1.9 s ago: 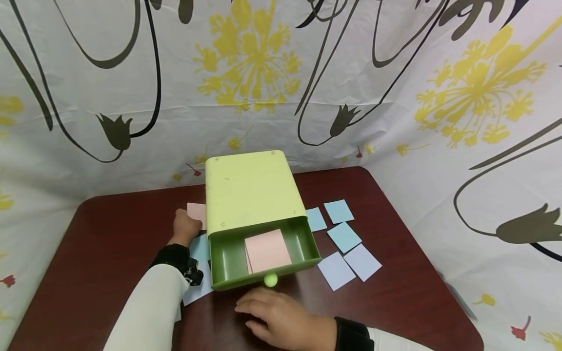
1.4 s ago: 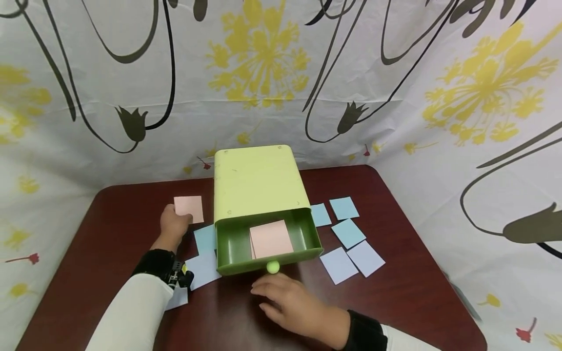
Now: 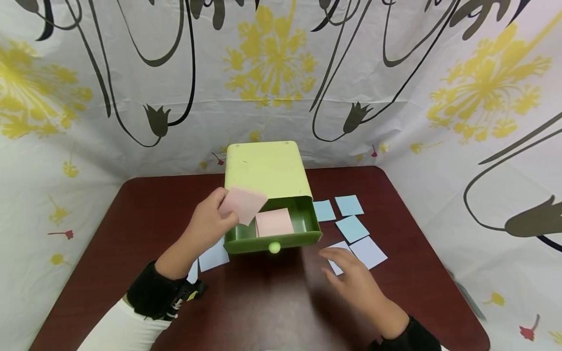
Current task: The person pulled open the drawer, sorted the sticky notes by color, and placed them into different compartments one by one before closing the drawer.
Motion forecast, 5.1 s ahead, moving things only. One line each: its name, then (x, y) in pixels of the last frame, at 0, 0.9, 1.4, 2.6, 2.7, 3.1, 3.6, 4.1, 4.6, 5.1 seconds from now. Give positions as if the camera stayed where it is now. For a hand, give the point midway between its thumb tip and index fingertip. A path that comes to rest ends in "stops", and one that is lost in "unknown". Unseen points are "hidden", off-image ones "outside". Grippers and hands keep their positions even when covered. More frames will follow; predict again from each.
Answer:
pink sticky note: (243, 205) (263, 217) (271, 217) (283, 220) (286, 220) (278, 219) stops
left hand: (235, 209) (256, 220) (266, 216) (282, 211) (282, 210) (280, 208) (234, 179) (209, 162) (220, 148) (226, 143)
right hand: (325, 265) (336, 260) (334, 259) (335, 260) (336, 260) (335, 260) (330, 260) (320, 261) (293, 270) (269, 270)

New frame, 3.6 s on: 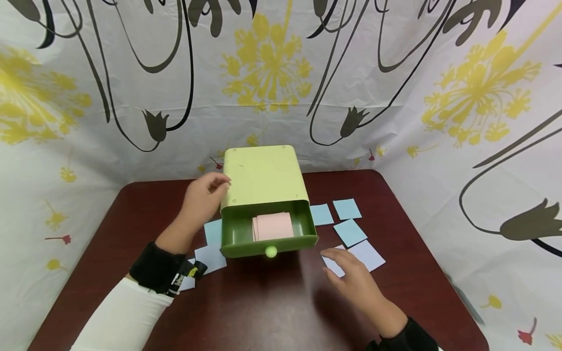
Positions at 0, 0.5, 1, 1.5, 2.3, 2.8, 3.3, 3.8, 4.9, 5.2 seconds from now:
green top drawer: (269, 237) (269, 237) (269, 237) (269, 237) (269, 237) (267, 220) (265, 210) stops
green second drawer: hidden hidden hidden hidden hidden (234, 213) (234, 213) (234, 213) (234, 213) (254, 210)
left hand: (231, 182) (207, 166) (217, 152) (224, 147) (231, 151) stops
right hand: (326, 263) (317, 265) (290, 274) (266, 273) (261, 255) (260, 233) (257, 217) (257, 218) (266, 238) (263, 234)

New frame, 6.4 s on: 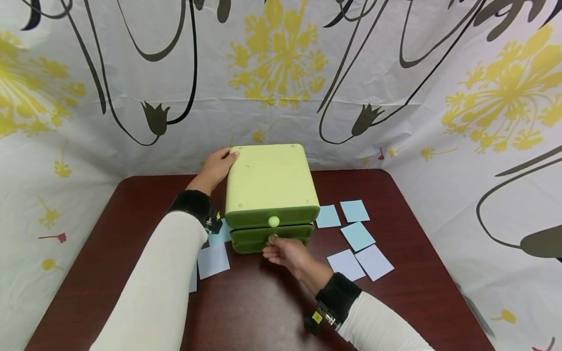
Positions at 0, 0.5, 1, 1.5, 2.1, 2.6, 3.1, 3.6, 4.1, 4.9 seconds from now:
green second drawer: (271, 234) (274, 238) (274, 243) (274, 247) (275, 252) (277, 254) stops
right hand: (270, 242) (271, 246) (272, 256) (272, 262) (274, 273) (275, 280) (274, 285) (277, 290) (294, 299) (346, 277)

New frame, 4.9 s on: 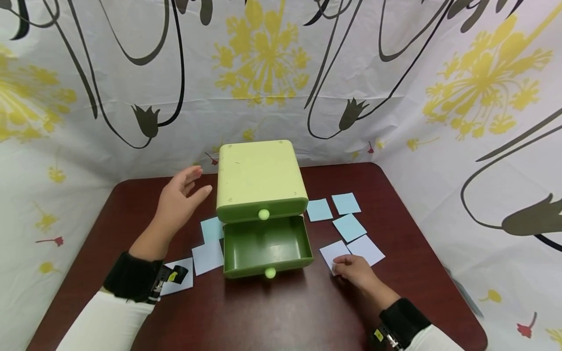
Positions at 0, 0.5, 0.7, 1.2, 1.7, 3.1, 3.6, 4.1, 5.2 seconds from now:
lavender sticky note: (367, 250) (367, 250) (367, 250) (363, 253) (364, 252) (368, 254) (370, 250) (352, 230) (271, 246)
left hand: (208, 177) (257, 221) (286, 243) (317, 279) (318, 293) (308, 296) (307, 297) (297, 302) (280, 306)
right hand: (337, 267) (366, 247) (373, 244) (376, 246) (375, 251) (379, 252) (380, 249) (363, 226) (272, 238)

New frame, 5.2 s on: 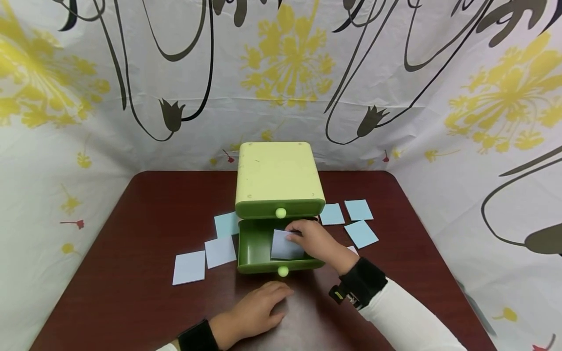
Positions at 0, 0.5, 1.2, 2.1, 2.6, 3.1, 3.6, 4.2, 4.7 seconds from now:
lavender sticky note: (353, 250) (353, 250) (353, 250) (353, 250) (350, 258) (349, 260) (348, 260) (345, 240) (297, 239)
left hand: (293, 305) (288, 304) (292, 303) (316, 303) (318, 301) (314, 299) (310, 297) (300, 295) (277, 293)
right hand: (288, 238) (282, 236) (289, 236) (365, 245) (355, 266) (352, 265) (357, 259) (353, 239) (309, 241)

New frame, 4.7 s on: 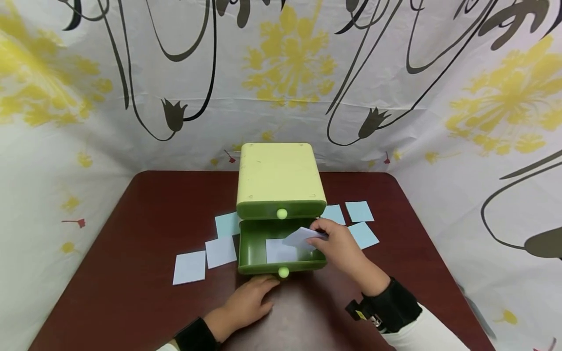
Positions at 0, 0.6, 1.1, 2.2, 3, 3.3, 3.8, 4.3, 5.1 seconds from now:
lavender sticky note: (304, 238) (268, 247) (265, 247) (262, 250) (262, 250) (262, 250) (262, 250) (262, 250) hidden
lavender sticky note: (190, 267) (190, 267) (190, 267) (192, 266) (191, 266) (190, 267) (190, 263) (221, 241) (302, 244)
left hand: (279, 294) (254, 285) (212, 264) (192, 263) (192, 265) (191, 265) (187, 262) (218, 241) (300, 243)
right hand: (312, 241) (273, 244) (268, 239) (246, 258) (231, 277) (234, 275) (271, 257) (316, 248) (343, 254)

